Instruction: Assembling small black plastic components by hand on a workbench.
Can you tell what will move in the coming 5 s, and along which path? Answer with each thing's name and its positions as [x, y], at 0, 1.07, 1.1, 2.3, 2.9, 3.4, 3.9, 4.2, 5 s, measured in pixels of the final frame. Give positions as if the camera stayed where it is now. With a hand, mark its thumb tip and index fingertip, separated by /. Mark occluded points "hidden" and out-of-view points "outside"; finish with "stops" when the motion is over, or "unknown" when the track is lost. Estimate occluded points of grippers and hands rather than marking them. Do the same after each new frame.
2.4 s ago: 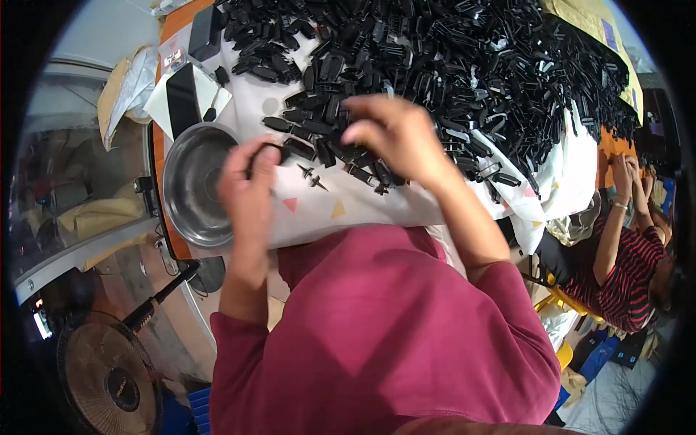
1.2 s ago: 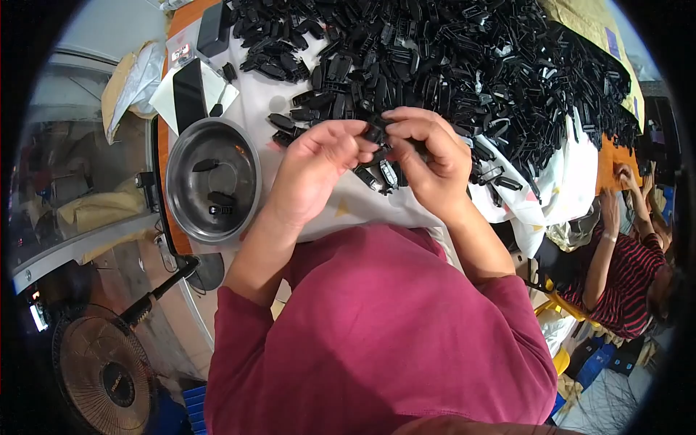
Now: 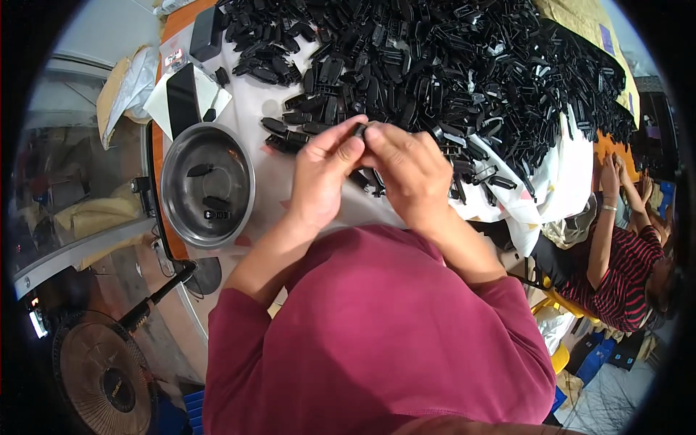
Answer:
black plastic clip: [360, 133] [284, 174] [285, 174] [323, 169] [330, 193] hidden hidden hidden hidden
black plastic clip: hidden hidden hidden hidden hidden hidden [342, 171] [326, 146] [345, 121]
left hand: [356, 140]/[363, 121] [267, 142]/[281, 133] [280, 147]/[291, 139] [360, 171]/[354, 141] [330, 150]/[345, 144] [341, 171]/[346, 157] [342, 181]/[347, 156] [337, 158]/[331, 141] [354, 131]/[353, 111]
right hand: [371, 165]/[374, 137] [393, 105]/[394, 97] [390, 107]/[393, 98] [390, 152]/[387, 152] [359, 177]/[363, 170] [392, 76]/[383, 66] [386, 79]/[377, 74] [385, 78]/[371, 70] [385, 112]/[387, 103]

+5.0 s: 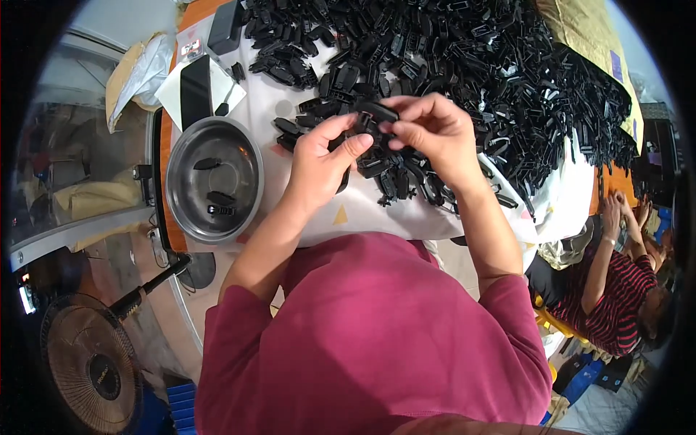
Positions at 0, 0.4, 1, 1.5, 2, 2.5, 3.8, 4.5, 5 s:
black plastic clip: [359, 128] [376, 132] [372, 133] [380, 147] [382, 160] hidden hidden hidden hidden
black plastic clip half: [377, 111] [390, 117] [398, 132] [394, 148] [391, 164] hidden hidden hidden hidden
black plastic clip: hidden hidden hidden hidden hidden [334, 157] [375, 149] [378, 153] [315, 179]
black plastic clip half: hidden hidden hidden hidden hidden hidden [398, 150] [389, 156] [323, 182]
left hand: [368, 138]/[368, 119] [377, 147]/[375, 125] [372, 147]/[372, 124] [371, 158]/[368, 129] [374, 156]/[378, 140] [346, 147]/[345, 142] [374, 159]/[372, 140] [373, 160]/[374, 140] [283, 174]/[304, 166]
right hand: [399, 123]/[402, 114] [394, 138]/[393, 102] [404, 149]/[407, 118] [417, 162]/[402, 133] [381, 178]/[390, 148] [408, 116]/[398, 95] [408, 144]/[399, 136] [384, 162]/[388, 146] [333, 191]/[339, 178]

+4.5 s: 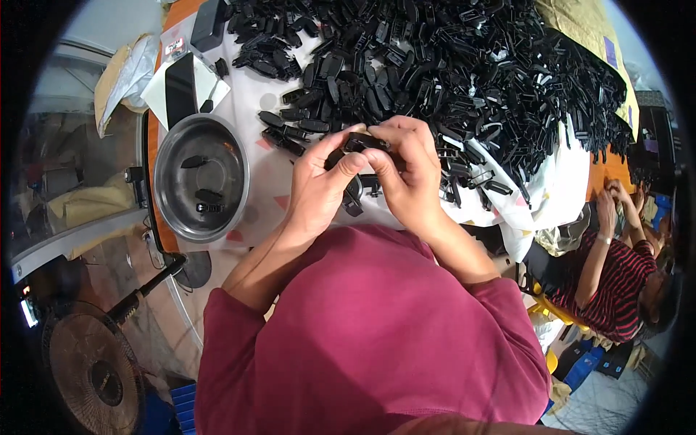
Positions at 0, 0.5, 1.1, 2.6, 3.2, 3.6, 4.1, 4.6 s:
black plastic clip: [365, 142] [301, 171] hidden hidden hidden hidden hidden hidden
black plastic clip half: [376, 145] [309, 175] hidden hidden hidden hidden hidden hidden
black plastic clip: hidden hidden [367, 181] [362, 160] [348, 155] [337, 157] [320, 160] [325, 173]
black plastic clip half: hidden hidden hidden hidden hidden hidden [384, 153] [368, 166]
left hand: [359, 149]/[361, 130] [268, 168]/[289, 158] [352, 185]/[350, 172] [355, 166]/[356, 141] [319, 146]/[326, 135] [322, 154]/[324, 141] [365, 172]/[357, 138] [362, 179]/[356, 146]
right hand: [371, 152]/[375, 134] [320, 183]/[326, 170] [445, 86]/[456, 82] [392, 174]/[388, 147] [372, 157]/[381, 134] [413, 103]/[417, 83] [382, 167]/[376, 141] [385, 174]/[371, 153]

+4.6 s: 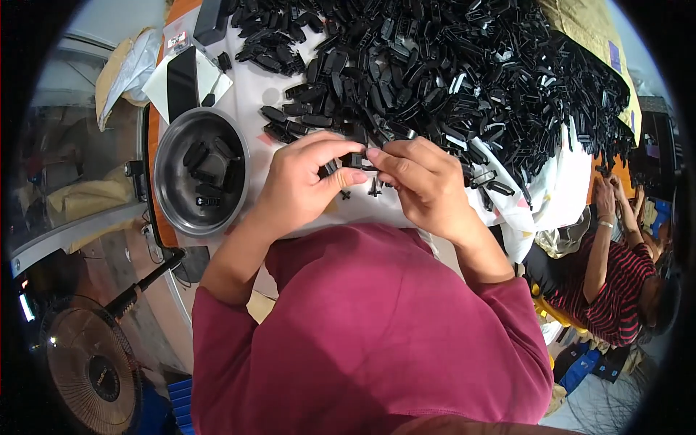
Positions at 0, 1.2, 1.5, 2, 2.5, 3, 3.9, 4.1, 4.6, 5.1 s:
black plastic clip: hidden hidden [308, 126] [343, 124] [360, 136] [370, 148] hidden hidden hidden hidden
black plastic clip half: hidden hidden [360, 117] [375, 121] [377, 138] [379, 152] hidden hidden hidden hidden
black plastic clip: hidden hidden hidden hidden hidden hidden [356, 158] [337, 140] [357, 141] [359, 154]
black plastic clip half: hidden hidden hidden hidden hidden hidden hidden [373, 114] [378, 143] [374, 155]
left hand: [364, 175]/[359, 142] [315, 126]/[312, 121] [326, 118]/[326, 114] [346, 133]/[340, 102] [353, 148]/[348, 118] [352, 145]/[355, 127] [350, 162]/[351, 152] [342, 154]/[333, 145] [353, 155]/[349, 130] [349, 165]/[348, 141]
right hand: [388, 171]/[374, 149] [348, 125]/[360, 115] [358, 118]/[362, 109] [372, 133]/[375, 112] [392, 149]/[381, 121] [368, 168]/[375, 141] [382, 105]/[386, 96] [384, 115]/[375, 103] [389, 130]/[383, 130] [381, 146]/[382, 151]

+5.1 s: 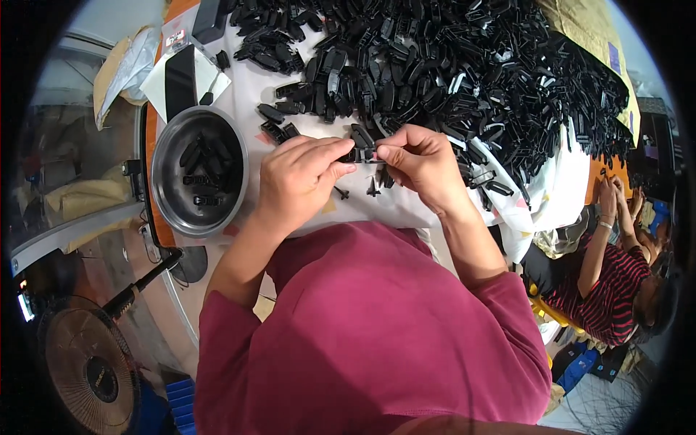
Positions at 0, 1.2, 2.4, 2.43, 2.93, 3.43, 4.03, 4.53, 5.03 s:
black plastic clip: [358, 154] [354, 161] [339, 149] [340, 149] [330, 158] [326, 190] hidden hidden hidden
black plastic clip half: [373, 156] [361, 166] hidden hidden hidden hidden hidden hidden hidden
black plastic clip: hidden hidden [374, 146] [377, 146] [371, 149] [355, 166] hidden hidden hidden
black plastic clip: hidden hidden hidden hidden hidden hidden hidden [353, 109] [363, 127]
black plastic clip half: hidden hidden hidden hidden hidden hidden [354, 137] [389, 115] [388, 127]
left hand: [348, 165]/[348, 141] [328, 147]/[340, 141] [380, 163]/[357, 146] [381, 164]/[359, 147] [369, 163]/[363, 131] [338, 154]/[346, 148] [281, 127]/[279, 107] [335, 115]/[333, 117] [365, 142]/[361, 108]
right hand: [380, 147]/[381, 151] [364, 174]/[376, 163] [385, 160]/[383, 133] [385, 159]/[382, 132] [400, 165]/[397, 137] [352, 185]/[357, 172] [365, 141]/[369, 134] [399, 119]/[397, 107] [393, 138]/[394, 113]

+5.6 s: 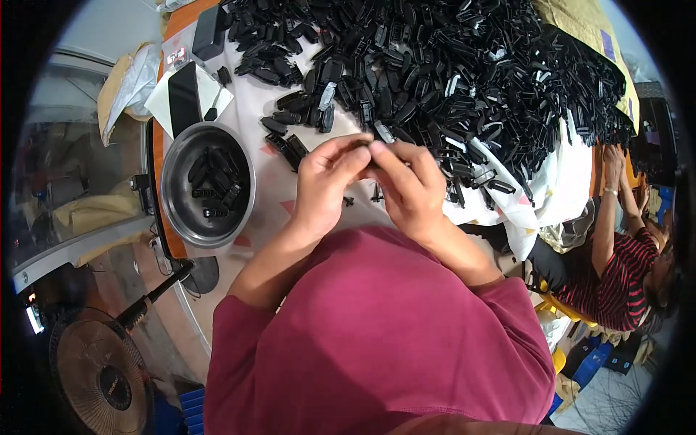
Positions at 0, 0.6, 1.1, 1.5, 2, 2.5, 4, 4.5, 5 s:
black plastic clip: hidden [331, 114] [334, 138] [364, 155] [371, 149] [378, 161] hidden hidden hidden
black plastic clip: hidden hidden hidden hidden hidden hidden [339, 141] [357, 148] [369, 137]
black plastic clip half: hidden hidden hidden hidden hidden hidden hidden [399, 104] [400, 122]
left hand: [355, 149]/[370, 138] [329, 127]/[320, 117] [329, 149]/[320, 142] [360, 167]/[354, 147] [365, 158]/[360, 135] [360, 155]/[364, 142] [344, 135]/[334, 137] [357, 149]/[361, 134] [370, 150]/[364, 124]
right hand: [375, 169]/[380, 142] [433, 128]/[439, 119] [401, 140]/[410, 135] [384, 158]/[386, 147] [399, 160]/[393, 136] [381, 174]/[383, 159] [390, 122]/[397, 110] [393, 94]/[391, 103] [407, 136]/[403, 103]

